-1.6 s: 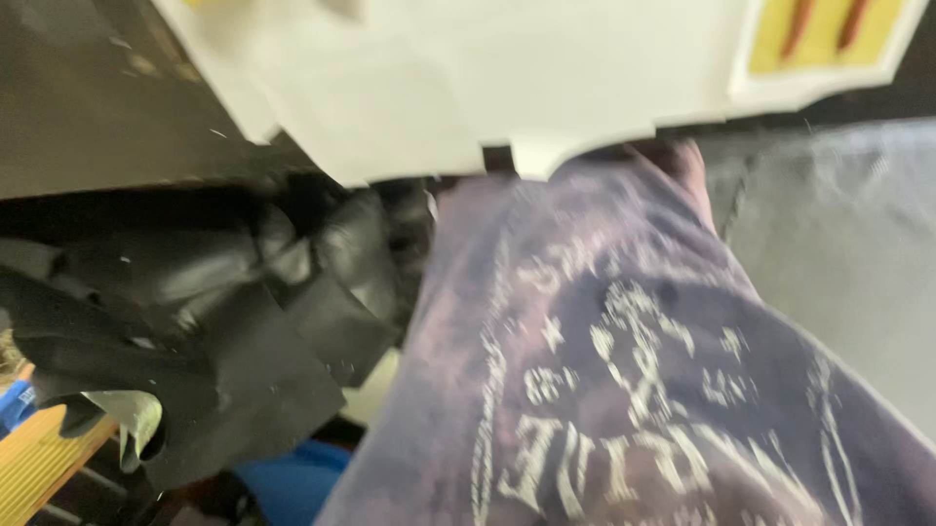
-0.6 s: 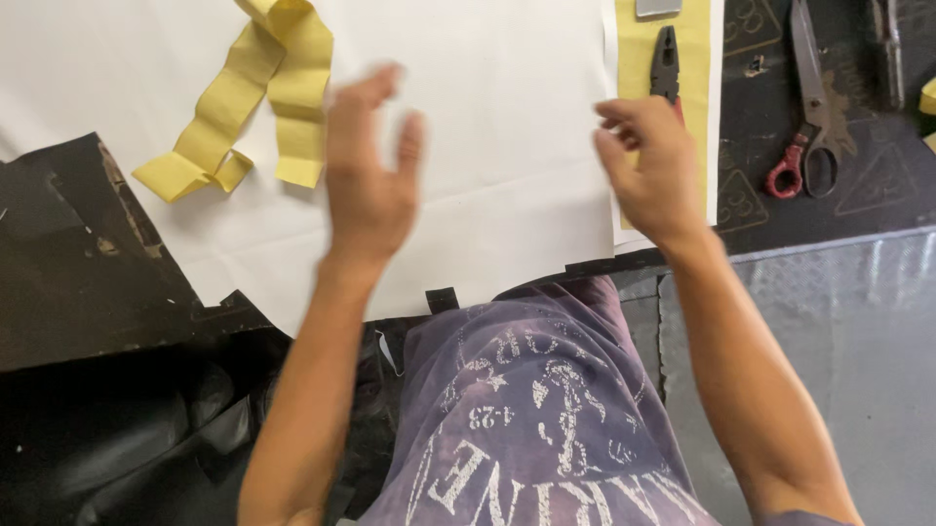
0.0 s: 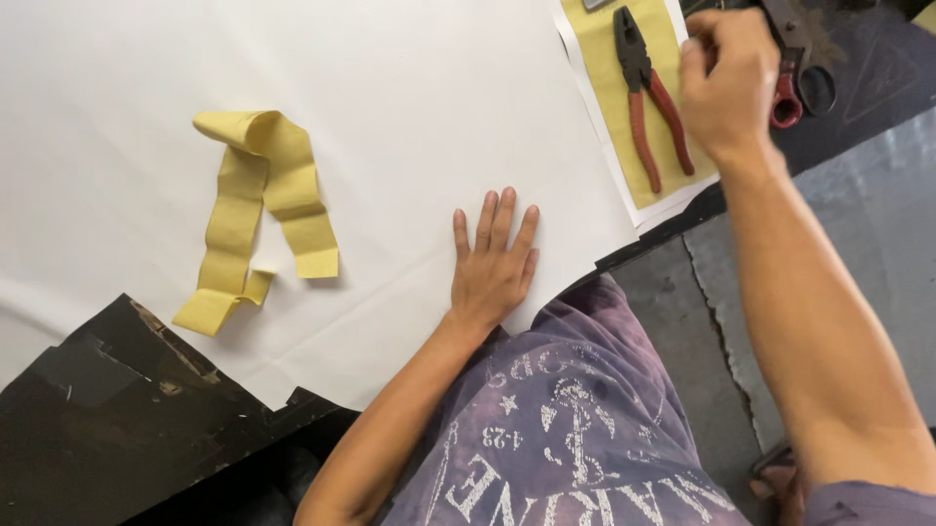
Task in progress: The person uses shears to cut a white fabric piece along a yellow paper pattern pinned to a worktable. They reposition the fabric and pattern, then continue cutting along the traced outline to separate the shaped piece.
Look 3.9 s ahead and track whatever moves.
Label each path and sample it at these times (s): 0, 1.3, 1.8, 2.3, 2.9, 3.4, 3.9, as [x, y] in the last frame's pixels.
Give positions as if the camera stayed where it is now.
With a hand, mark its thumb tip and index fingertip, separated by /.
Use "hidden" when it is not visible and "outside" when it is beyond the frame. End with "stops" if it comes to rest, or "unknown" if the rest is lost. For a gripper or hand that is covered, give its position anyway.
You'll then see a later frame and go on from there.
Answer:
red-handled shears: [791, 41] [629, 53] [583, 63] [567, 83] [553, 84] stops
left hand: [530, 251]/[528, 209] [527, 77]/[506, 31] unknown
right hand: [700, 60]/[702, 45] outside/[594, 8] [567, 56]/[569, 17] [550, 74]/[554, 28] [539, 78]/[538, 28] [538, 76]/[536, 27] [545, 81]/[542, 21]

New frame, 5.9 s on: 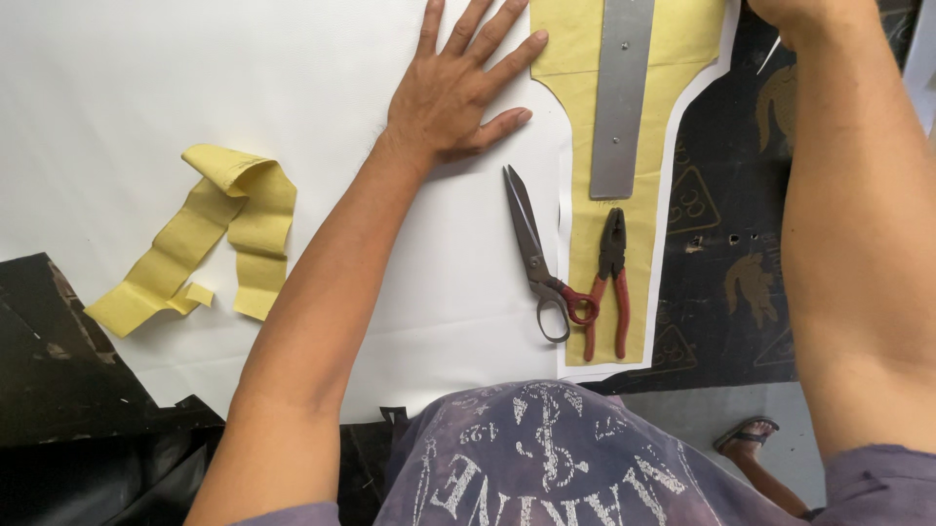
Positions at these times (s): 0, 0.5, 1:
left hand: [534, 115]/[546, 36] [524, 116]/[531, 32] [511, 177]/[527, 101]

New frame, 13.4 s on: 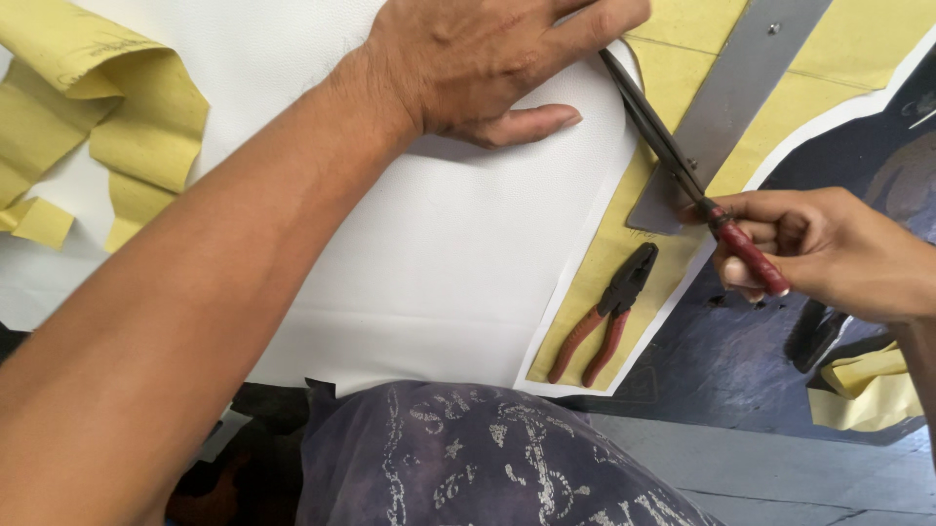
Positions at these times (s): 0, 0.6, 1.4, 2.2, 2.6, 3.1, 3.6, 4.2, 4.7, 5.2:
red-handled shears: [698, 193] [588, 241] [694, 188] [567, 217] [561, 215] [556, 209] [556, 206] [558, 194] [563, 174] [573, 139]
right hand: [723, 276]/[698, 223] [574, 325]/[561, 276] [724, 278]/[707, 222] [530, 309]/[536, 259] [519, 305]/[529, 253] [513, 302]/[521, 254] [514, 295]/[518, 249] [512, 284]/[515, 238] [515, 268]/[520, 221] [524, 241]/[528, 197]

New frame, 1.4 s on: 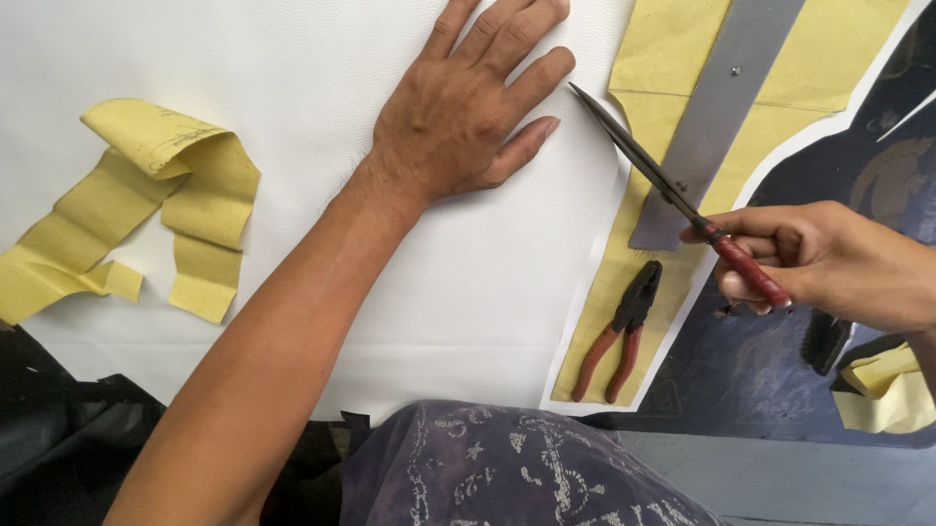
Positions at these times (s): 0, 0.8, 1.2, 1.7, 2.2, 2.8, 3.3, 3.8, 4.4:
red-handled shears: [687, 209] [574, 243] [568, 242] [562, 238] [563, 235] [564, 224] [566, 207] [572, 177] [580, 144]
left hand: [540, 120]/[551, 69] [538, 96]/[615, 36] [541, 95]/[603, 34] [540, 89]/[601, 33] [541, 93]/[608, 27] [540, 98]/[620, 5] [541, 96]/outside [544, 91]/outside [542, 88]/[560, 3]
right hand: [724, 288]/[704, 238] [547, 328]/[549, 283] [538, 325]/[542, 278] [532, 322]/[535, 280] [532, 317]/[532, 275] [529, 306]/[529, 266] [531, 292]/[532, 250] [537, 268]/[537, 229] [539, 239]/[539, 198]

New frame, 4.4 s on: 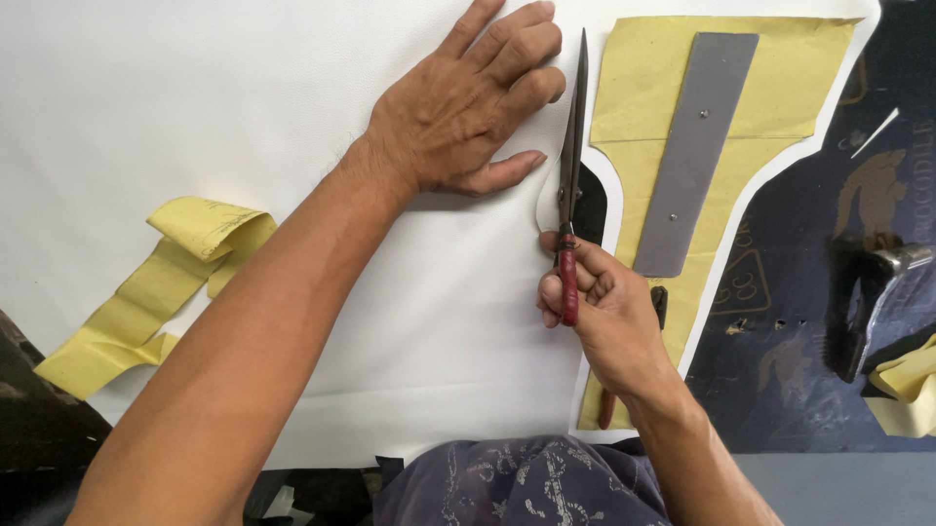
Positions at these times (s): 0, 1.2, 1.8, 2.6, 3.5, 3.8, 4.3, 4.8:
red-handled shears: [570, 194] [574, 161] [571, 172] [788, 74] [733, 15] [860, 5] [935, 265] [906, 281]
left hand: [531, 150]/[537, 85] [538, 156]/[547, 85] [537, 156]/[551, 85] [615, 141]/[616, 47] [619, 147]/[631, 54] [614, 135]/[612, 25] [635, 193]/[668, 126] [599, 419]/[602, 363]
right hand: [543, 282]/[540, 244] [547, 249]/[542, 216] [544, 255]/[538, 227] [847, 156]/[830, 91] [842, 72]/[790, 29] outside/[916, 26] [894, 333]/outside [828, 338]/[856, 316]

